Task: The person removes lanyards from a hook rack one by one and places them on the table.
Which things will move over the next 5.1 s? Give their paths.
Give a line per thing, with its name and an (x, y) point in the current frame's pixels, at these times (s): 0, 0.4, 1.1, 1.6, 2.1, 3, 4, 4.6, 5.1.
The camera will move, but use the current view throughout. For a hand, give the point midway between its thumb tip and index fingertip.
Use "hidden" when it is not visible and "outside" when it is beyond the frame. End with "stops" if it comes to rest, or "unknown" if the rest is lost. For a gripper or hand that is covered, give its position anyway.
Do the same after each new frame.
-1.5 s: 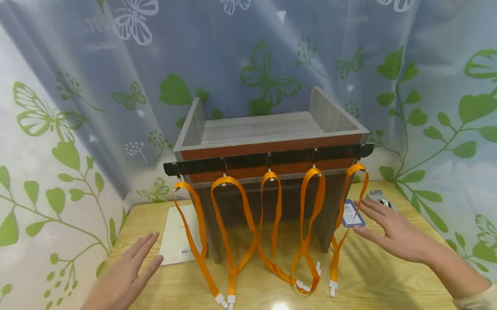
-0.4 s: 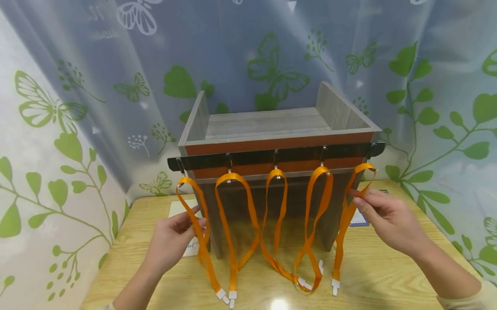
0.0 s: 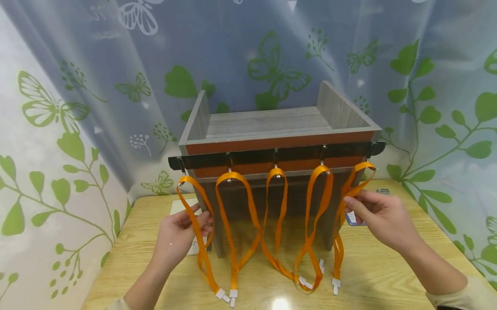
orange lanyard with white clip: (342, 214) (341, 214) (347, 208) (377, 205) (412, 219) (401, 244) (371, 259) (365, 262) (365, 261)
right hand: (341, 201) (338, 199) (348, 187) (390, 173) (428, 180) (405, 219) (373, 244) (365, 252) (365, 244)

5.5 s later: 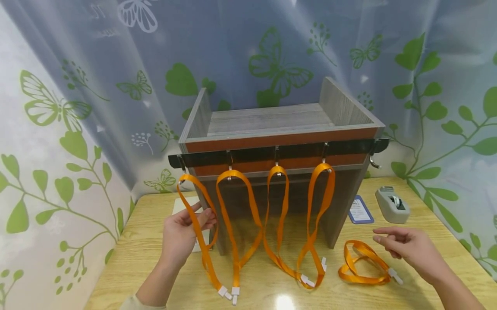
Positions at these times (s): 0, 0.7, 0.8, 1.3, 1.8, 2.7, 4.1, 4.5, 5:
orange lanyard with white clip: (312, 231) (312, 231) (312, 231) (312, 226) (310, 219) (365, 207) (373, 218) (362, 232) (345, 251)
right hand: (367, 230) (330, 220) (325, 220) (309, 223) (307, 218) (359, 203) (365, 218) (356, 231) (341, 247)

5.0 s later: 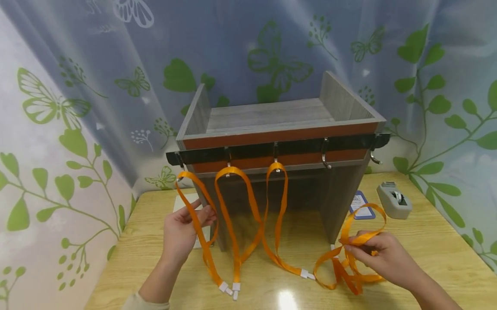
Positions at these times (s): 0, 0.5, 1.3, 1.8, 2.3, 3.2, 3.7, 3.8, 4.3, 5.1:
orange lanyard with white clip: (346, 247) (339, 261) (333, 276) (333, 277) (332, 286) stops
orange lanyard with white clip: (278, 226) (278, 226) (278, 226) (278, 226) (278, 226) (278, 226) (281, 226) (278, 226) (270, 224) (273, 212)
right hand: (341, 243) (332, 256) (333, 264) (334, 258) (323, 244) (293, 219) (279, 215) (277, 218) (268, 214) (269, 198)

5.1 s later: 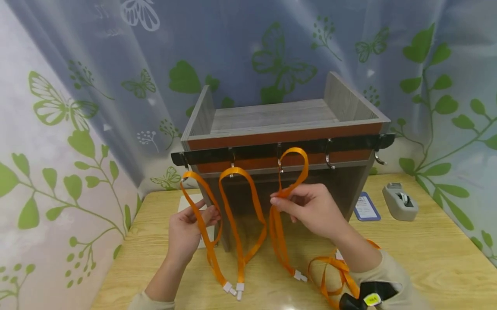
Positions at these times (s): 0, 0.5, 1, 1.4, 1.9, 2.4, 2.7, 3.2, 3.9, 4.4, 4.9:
orange lanyard with white clip: (276, 213) (290, 210) (299, 251) (294, 265) (300, 276) (294, 281) (294, 283) (292, 290) stops
right hand: (272, 199) (285, 208) (293, 239) (294, 258) (294, 275) (290, 279) (298, 269) (297, 275) (300, 270) (304, 255) (330, 221)

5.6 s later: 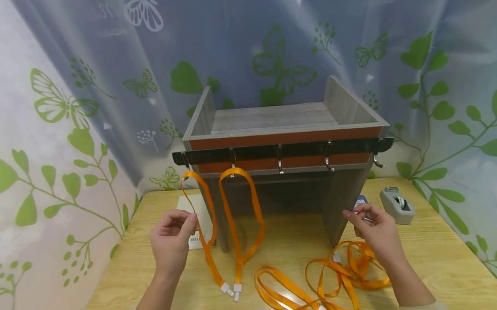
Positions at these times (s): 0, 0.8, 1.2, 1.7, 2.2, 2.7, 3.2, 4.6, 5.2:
orange lanyard with white clip: (241, 228) (241, 228) (246, 227) (257, 223) (234, 209) (235, 237) (246, 256) (259, 277) (269, 284)
left hand: (199, 213) (241, 209) (253, 211) (264, 210) (250, 197) (252, 225) (257, 248) (259, 284) (255, 269)

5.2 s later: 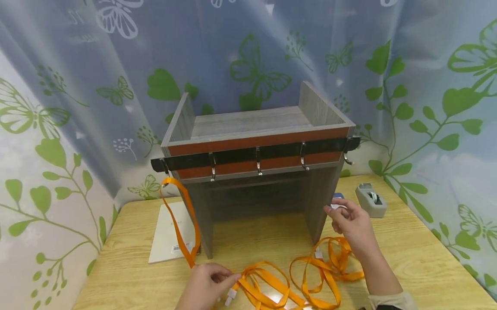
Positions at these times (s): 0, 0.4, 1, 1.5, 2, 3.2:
orange lanyard with white clip: (187, 238) (187, 238) (187, 238) (194, 237) (197, 237) (148, 255)
left hand: (240, 271) (226, 259) (191, 232) (197, 219) (201, 223) (150, 241)

